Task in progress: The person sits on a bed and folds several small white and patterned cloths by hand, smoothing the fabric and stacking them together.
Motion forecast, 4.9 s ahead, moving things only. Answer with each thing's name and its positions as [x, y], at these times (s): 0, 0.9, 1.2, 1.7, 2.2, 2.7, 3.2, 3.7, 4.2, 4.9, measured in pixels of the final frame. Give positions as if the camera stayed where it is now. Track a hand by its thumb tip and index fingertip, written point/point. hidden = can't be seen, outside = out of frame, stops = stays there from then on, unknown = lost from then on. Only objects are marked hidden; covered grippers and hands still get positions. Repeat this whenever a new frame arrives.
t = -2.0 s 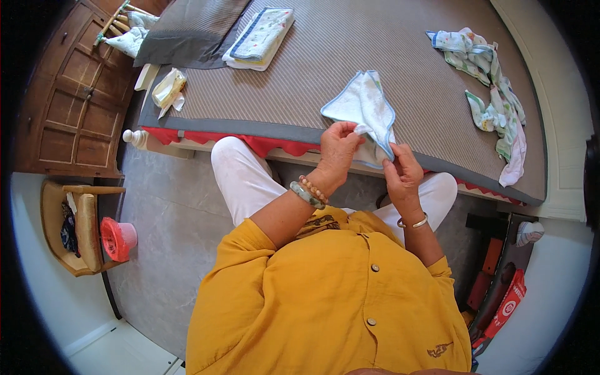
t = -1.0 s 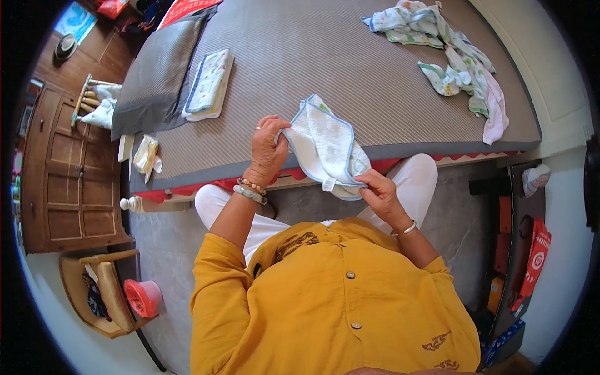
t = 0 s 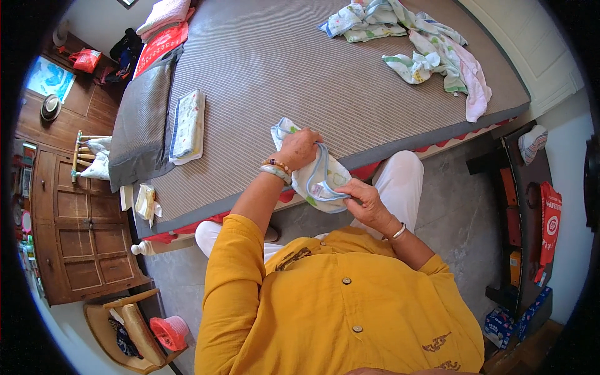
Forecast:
white patterned cloth with blue trim: [317, 174] [289, 167] [282, 144] [280, 130] [290, 151] [294, 142] stops
left hand: [315, 145]/[320, 141] [213, 168]/[216, 163] [218, 143]/[224, 144] [243, 176]/[243, 170] [248, 183]/[249, 180] [247, 145]/[245, 140] [251, 156]/[243, 148] [252, 156]/[243, 146] [253, 162]/[243, 150] [284, 152]/[275, 134]
right hand: [347, 198]/[337, 190] [359, 125]/[349, 121] [339, 87]/[330, 84] [349, 138]/[341, 136] [349, 151]/[344, 147] [329, 110]/[329, 106] [331, 121]/[337, 108] [330, 123]/[331, 108] [331, 129]/[330, 112] [275, 150]/[269, 136]

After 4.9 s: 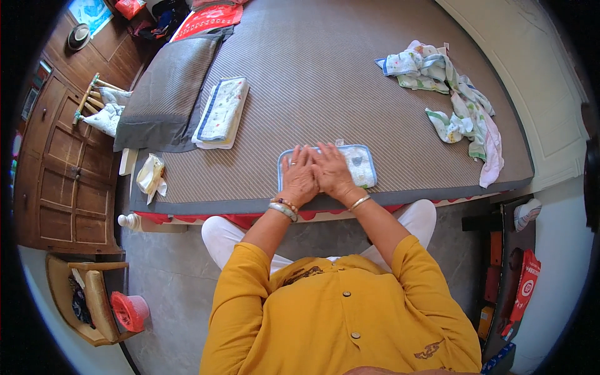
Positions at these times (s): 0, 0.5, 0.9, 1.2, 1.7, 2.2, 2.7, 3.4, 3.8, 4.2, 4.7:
white patterned cloth with blue trim: [330, 167] [325, 168] [329, 167] [327, 172] [325, 173] [324, 175] [325, 173] [320, 175] [322, 178] [326, 173] [321, 175]
left hand: [318, 171]/[314, 150] [316, 170]/[313, 148] [307, 164]/[299, 147] [306, 168]/[297, 162] [293, 168]/[292, 163] [292, 173]/[294, 159] [294, 188]/[287, 165] [285, 199]/[270, 184] [284, 204]/[274, 189] [316, 203]/[308, 177] [305, 210]/[310, 189]
right hand: [313, 167]/[311, 151] [327, 174]/[325, 158] [383, 167]/[390, 155] [383, 169]/[390, 157] [382, 167]/[390, 155] [382, 167]/[390, 154] [372, 163]/[377, 159] [365, 166]/[365, 165] [366, 167]/[368, 169] [363, 167]/[372, 153] [363, 166]/[370, 153]

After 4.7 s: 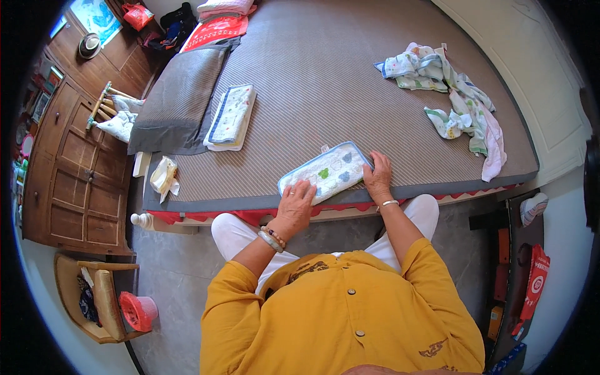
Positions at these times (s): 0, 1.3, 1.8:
white patterned cloth with blue trim: [325, 173] [330, 171] [321, 160]
left hand: [311, 207]/[315, 187] [319, 199]/[309, 179] [302, 174]/[296, 171]

